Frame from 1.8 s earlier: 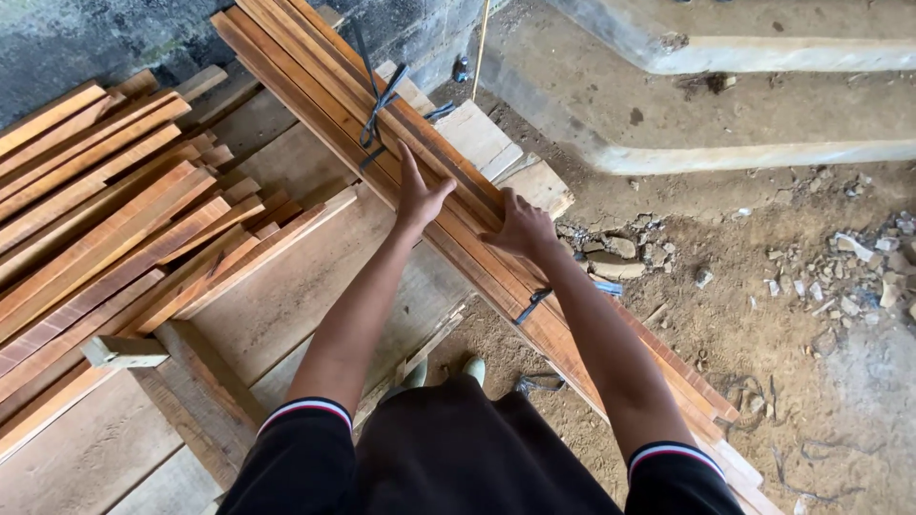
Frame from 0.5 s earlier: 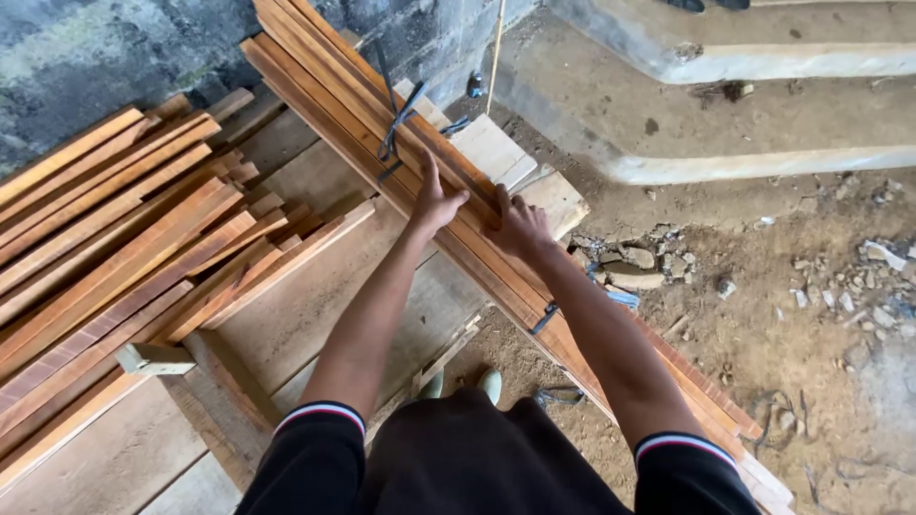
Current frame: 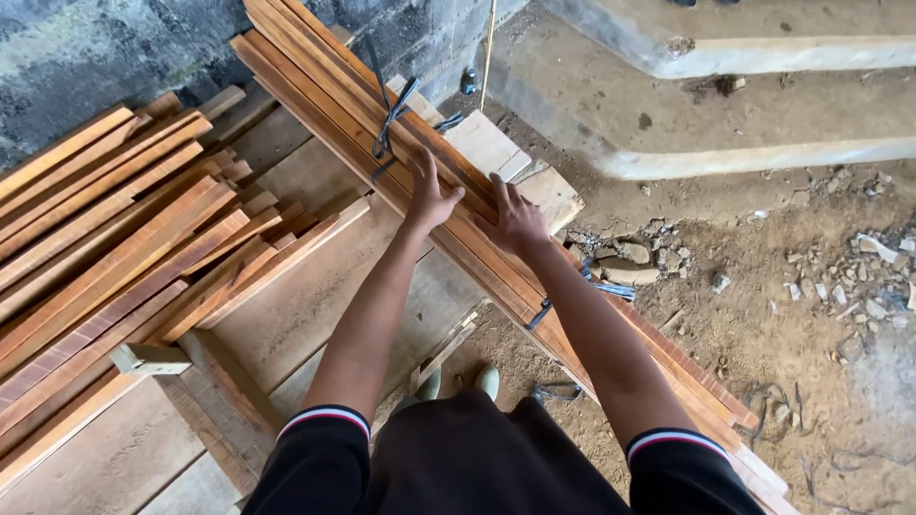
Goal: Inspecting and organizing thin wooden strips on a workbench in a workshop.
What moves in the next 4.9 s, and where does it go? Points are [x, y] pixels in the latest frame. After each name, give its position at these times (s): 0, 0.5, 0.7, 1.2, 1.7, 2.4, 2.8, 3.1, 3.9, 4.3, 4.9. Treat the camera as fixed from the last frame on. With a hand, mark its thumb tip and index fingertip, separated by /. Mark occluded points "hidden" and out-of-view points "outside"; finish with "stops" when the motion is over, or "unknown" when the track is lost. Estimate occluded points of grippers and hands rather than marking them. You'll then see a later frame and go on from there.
tied bundle of wooden strips: [472, 200] [480, 199] [485, 205] [404, 35] stops
left hand: [464, 188]/[426, 145] [456, 195]/[444, 157] [446, 210]/[456, 164] [397, 219]/[398, 188] [289, 333]/[280, 287] outside outside outside outside outside outside
right hand: [474, 220]/[493, 175] [475, 216]/[484, 182] [486, 207]/[493, 189] [457, 224]/[474, 183] [343, 311]/[350, 258] [106, 463]/[51, 437] outside outside [80, 428]/[35, 391] [52, 406]/[12, 360] [57, 412]/[20, 362]

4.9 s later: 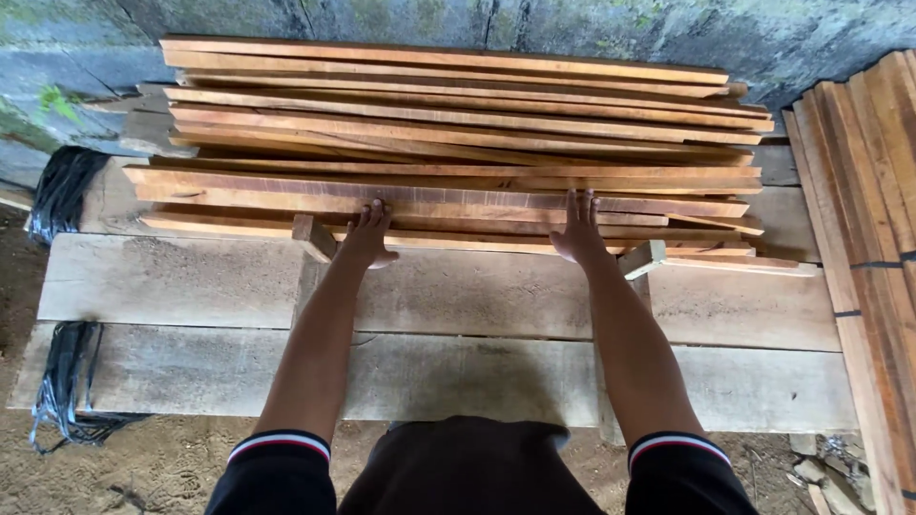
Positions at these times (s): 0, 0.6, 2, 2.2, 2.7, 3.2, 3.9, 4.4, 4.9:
thin brown wooden strip: [465, 116] [465, 116] [475, 125] [474, 124] [476, 123] [476, 130] [466, 177] [468, 229] [481, 246]
left hand: [400, 255]/[388, 207] [377, 189]/[381, 186] [405, 112]/[388, 75] [406, 113]/[392, 91] [414, 116]/[392, 93] [415, 118]/[394, 101] [394, 167]/[390, 154] [387, 219]/[391, 214] [421, 249]/[408, 230]
right hand: [552, 235]/[572, 189] [569, 179]/[582, 178] [556, 125]/[576, 104] [558, 126]/[578, 107] [558, 127]/[578, 107] [559, 131]/[580, 113] [565, 179]/[583, 157] [587, 244]/[595, 221] [551, 264]/[569, 243]

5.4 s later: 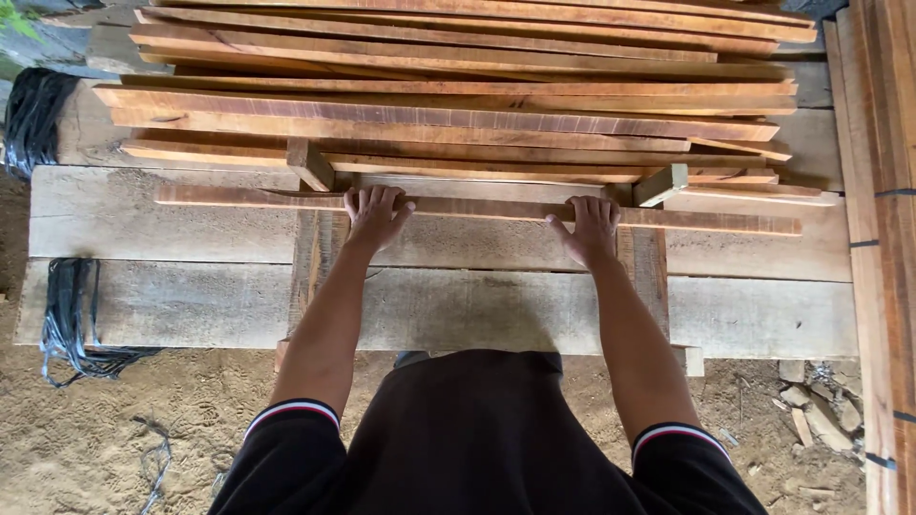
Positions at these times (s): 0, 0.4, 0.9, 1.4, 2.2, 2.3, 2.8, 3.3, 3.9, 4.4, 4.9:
thin brown wooden strip: [479, 209] [477, 209] [479, 208] [480, 207] [464, 216] [470, 221] [468, 226] [463, 229] [465, 234] stops
left hand: [411, 204]/[399, 195] [412, 203]/[393, 204] [430, 205]/[416, 192] [463, 207]/[458, 199] [377, 212]/[370, 181] [377, 226]/[375, 194] [382, 247]/[383, 208] [377, 246]/[381, 214] [368, 229]/[375, 217] [367, 230]/[367, 215] [367, 228]/[365, 211]
right hand: [549, 222]/[569, 206] [541, 216]/[570, 212] [530, 212]/[541, 199] [480, 212]/[487, 203] [530, 232]/[553, 195] [545, 238]/[572, 201] [549, 261]/[580, 213] [557, 235]/[572, 210] [544, 231]/[574, 217] stops

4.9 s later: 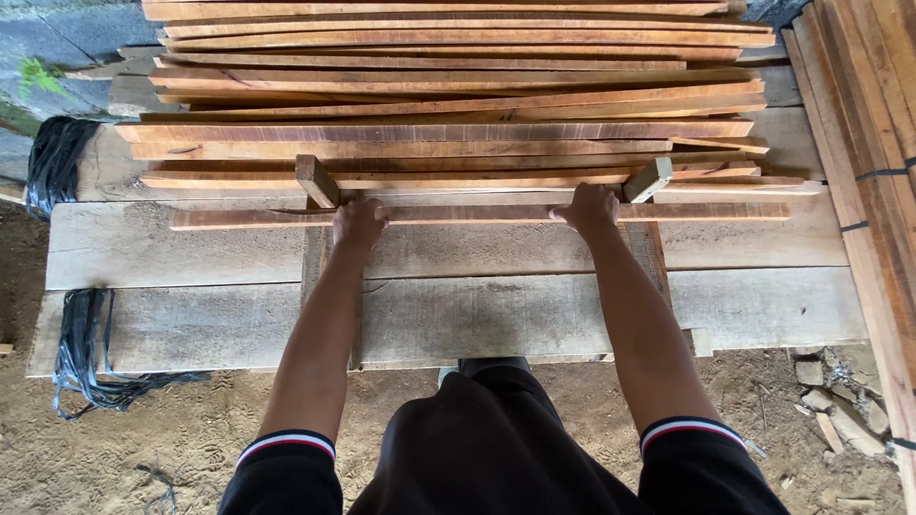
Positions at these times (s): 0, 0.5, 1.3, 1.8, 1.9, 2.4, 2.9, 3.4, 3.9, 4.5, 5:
wooden strip with dark saw-marked edge: [441, 133] [441, 133] [441, 133] [436, 156] [435, 154] [435, 156] [433, 133] [433, 154] [458, 211] [459, 225] [463, 222]
left hand: [384, 222]/[381, 208] [380, 219]/[380, 206] [367, 184]/[365, 187] [370, 172]/[363, 141] [369, 164]/[362, 144] [366, 161]/[365, 150] [353, 156]/[343, 111] [347, 166]/[342, 143] [392, 223]/[378, 201] [398, 237]/[388, 218] [400, 236]/[386, 217]
right hand: [551, 214]/[582, 199] [549, 215]/[582, 199] [573, 188]/[585, 184] [566, 177]/[562, 136] [560, 168]/[562, 130] [559, 157]/[568, 144] [574, 126]/[584, 107] [593, 159]/[596, 139] [589, 221]/[598, 193] [575, 232]/[577, 213] [564, 233]/[576, 213]

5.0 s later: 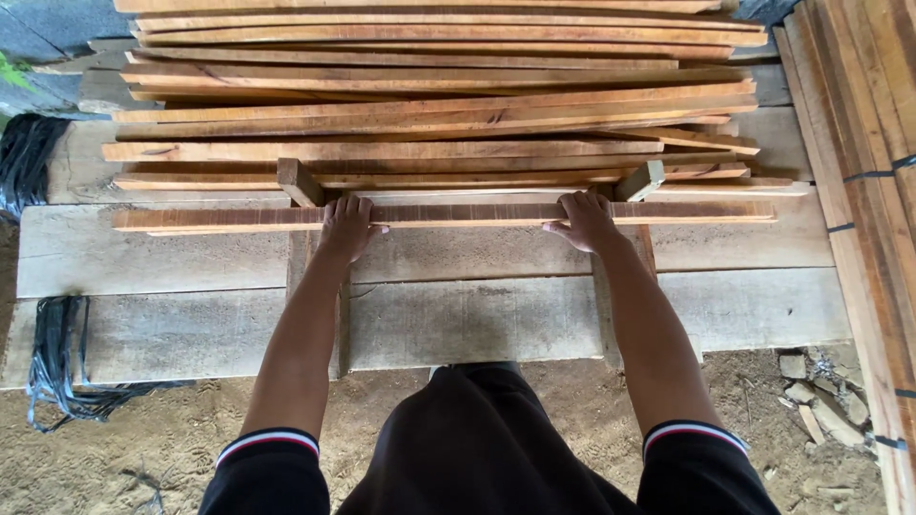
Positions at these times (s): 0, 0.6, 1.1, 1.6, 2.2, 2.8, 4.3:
left hand: [381, 228]/[366, 209] [391, 211]/[369, 210] [439, 232]/[417, 213] [429, 231]/[420, 208] [444, 208]/[417, 221] [437, 188]/[415, 220] [424, 208]/[418, 214]
right hand: [547, 227]/[560, 206] [541, 219]/[554, 211] [538, 227]/[553, 208] [506, 244]/[525, 197] [503, 233]/[516, 225] [498, 194]/[519, 218] [504, 200]/[523, 223]

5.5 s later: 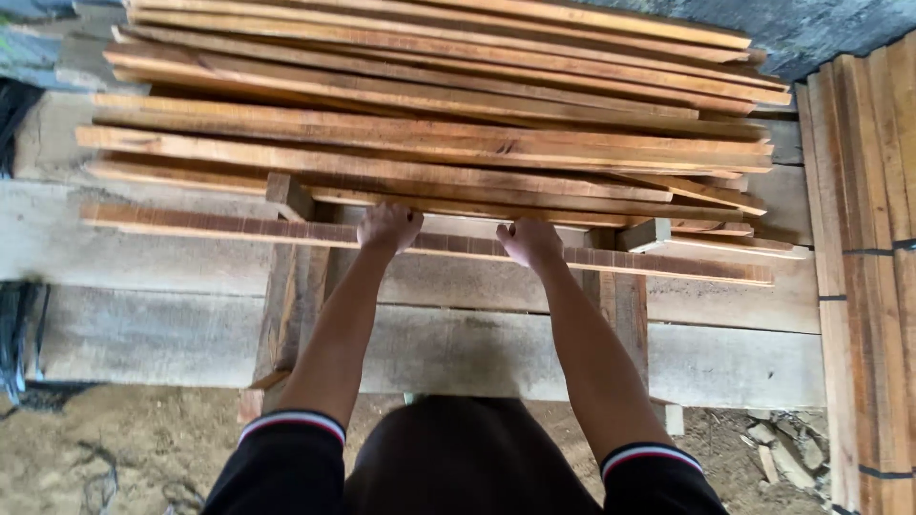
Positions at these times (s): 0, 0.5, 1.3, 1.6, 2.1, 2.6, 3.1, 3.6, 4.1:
wooden strip with dark saw-marked edge: [432, 243] [442, 244] [446, 243] [448, 258] stops
golden wooden strip: [437, 94] [437, 94] [437, 94] [437, 94] [437, 94] [462, 98] [456, 108] [469, 149] [474, 276]
left hand: [419, 221]/[403, 219] [418, 214]/[408, 224] [413, 221]/[408, 224] [416, 224]/[403, 227] [398, 124]/[392, 127] [392, 110]/[380, 77] [382, 109]/[369, 93] [383, 159]/[377, 129] [391, 262]/[367, 235]
right hand: [500, 232]/[514, 255] [502, 235]/[511, 248] [498, 235]/[510, 250] [508, 215]/[516, 230] [546, 147]/[551, 147] [543, 123]/[557, 100] [549, 138]/[565, 112] [563, 161]/[582, 140] [547, 283]/[583, 259]

